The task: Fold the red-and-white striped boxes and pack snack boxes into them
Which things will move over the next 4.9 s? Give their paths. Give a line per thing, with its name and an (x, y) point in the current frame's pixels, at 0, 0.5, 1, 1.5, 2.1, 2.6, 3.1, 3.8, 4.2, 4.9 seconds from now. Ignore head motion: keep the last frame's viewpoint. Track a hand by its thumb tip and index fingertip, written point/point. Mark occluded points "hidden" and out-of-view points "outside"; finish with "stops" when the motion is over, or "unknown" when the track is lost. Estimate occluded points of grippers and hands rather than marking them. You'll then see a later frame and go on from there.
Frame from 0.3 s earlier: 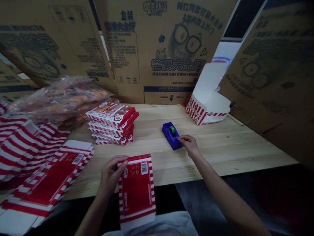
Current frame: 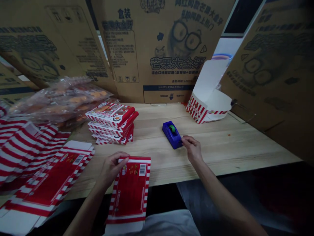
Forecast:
red-and-white striped snack box: (130, 193) (128, 204) (132, 213) (135, 210) (142, 167) (139, 168) (139, 168) (134, 173) (135, 172) (136, 175)
clear plastic snack packet: hidden hidden hidden hidden hidden (58, 102) outside (180, 190) (184, 183) (172, 175)
left hand: (128, 159)/(129, 158) (140, 163)/(140, 164) (146, 173)/(146, 173) (135, 169)/(136, 167) (79, 140)/(76, 147) (55, 105)/(60, 107) outside (132, 203)/(139, 171) (130, 192)/(134, 158) (132, 197)/(138, 162)
right hand: (182, 139)/(182, 142) (180, 149)/(181, 152) (146, 179)/(154, 176) (145, 176)/(138, 174) (145, 151)/(144, 147) unknown

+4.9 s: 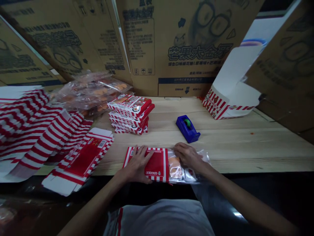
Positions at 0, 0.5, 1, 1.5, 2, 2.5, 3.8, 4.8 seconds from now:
red-and-white striped snack box: (148, 164) (149, 162) (148, 151) (166, 185) (167, 192) (168, 197) (170, 197) (165, 194)
clear plastic snack packet: (186, 166) (180, 159) (163, 138) (160, 155) hidden hidden hidden hidden
left hand: (147, 181)/(153, 151) (152, 179)/(152, 150) (156, 162)/(141, 139) (154, 174)/(145, 154) (151, 165)/(150, 171) (153, 171)/(153, 171) (156, 167)/(157, 168) (161, 164)/(160, 165)
right hand: (177, 151)/(171, 151) (195, 161)/(192, 156) (175, 157)/(181, 156) (174, 164)/(174, 153) (171, 164)/(173, 167) (173, 163)/(170, 167) (174, 167)/(173, 168) (197, 132)/(197, 134)

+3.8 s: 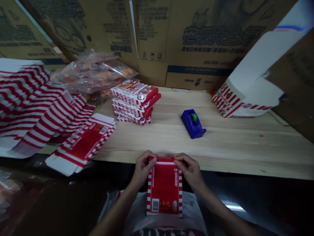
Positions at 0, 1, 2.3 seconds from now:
red-and-white striped snack box: (165, 187) (170, 185) (172, 192)
left hand: (156, 159)/(158, 160) (161, 157)/(160, 157) (169, 161)/(167, 162)
right hand: (174, 161)/(173, 162) (203, 128)/(202, 131) (170, 166)/(174, 158)

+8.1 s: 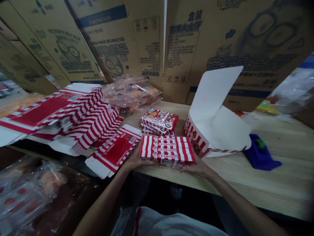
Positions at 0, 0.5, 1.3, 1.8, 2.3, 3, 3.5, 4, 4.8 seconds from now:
striped display carton with white lid: (215, 131) (215, 131) (215, 131) (215, 131) (215, 131) (216, 132) (223, 133) (225, 129) (225, 129)
stack of striped snack boxes: (167, 150) (166, 153) (163, 153) (160, 153) (188, 123) (228, 118) (218, 136) (216, 137) (221, 137)
left hand: (152, 162)/(146, 139) (151, 166)/(145, 142) (152, 166)/(144, 139) (151, 163)/(144, 141) (147, 150)/(134, 132) (191, 140)/(192, 134) (189, 135)/(194, 125) (213, 160)/(215, 159) (217, 155)/(214, 155)
right hand: (181, 169)/(182, 142) (180, 175)/(179, 148) (174, 167)/(160, 139) (173, 162)/(163, 140) (200, 144)/(194, 105) (238, 127)/(236, 103) (223, 144)/(216, 128) (220, 148)/(212, 128) (217, 135)/(210, 124)

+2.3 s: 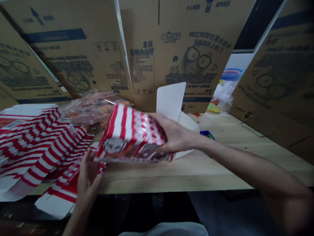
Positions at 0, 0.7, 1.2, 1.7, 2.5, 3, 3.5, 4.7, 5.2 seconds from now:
striped display carton with white lid: (177, 121) (177, 135) (182, 135) (181, 132) stops
stack of striped snack boxes: (136, 136) (181, 123) (179, 138) (178, 139) (181, 139) stops
stack of striped snack boxes: (131, 135) (131, 135) (131, 135) (131, 135) (131, 135) (132, 135) (130, 131) hidden (151, 167)
left hand: (113, 168)/(99, 151) (159, 146)/(160, 140) (158, 142)/(160, 132) (180, 160)/(181, 158) (181, 155)/(179, 155) (120, 124)/(118, 129) (116, 125)/(115, 128) unknown
right hand: (153, 151)/(145, 119) (190, 128)/(185, 110) (184, 144)/(178, 131) (182, 148)/(176, 132) (178, 137)/(174, 129) (141, 130)/(142, 132) (140, 131)/(141, 132) unknown

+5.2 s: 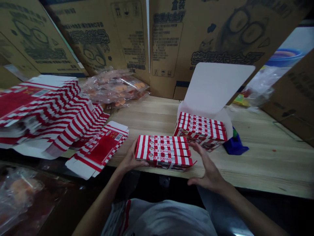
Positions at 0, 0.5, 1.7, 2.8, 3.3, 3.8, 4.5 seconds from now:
striped display carton with white lid: (204, 122) (204, 122) (209, 123) (209, 123) (208, 123) (211, 122) (209, 119)
stack of striped snack boxes: (163, 152) (159, 151) (228, 88) (212, 104) (211, 104) (216, 106) (207, 105)
left hand: (147, 163)/(140, 137) (148, 164)/(140, 135) (203, 123)/(189, 106) (213, 132)/(197, 120) (213, 134)/(198, 121) (214, 135)/(199, 123) (214, 135)/(199, 124)
right hand: (184, 181)/(192, 142) (170, 163)/(157, 136) (237, 104)/(254, 67) (218, 101)/(207, 89) (217, 102)/(209, 87) (222, 102)/(209, 90) (213, 108)/(203, 94)

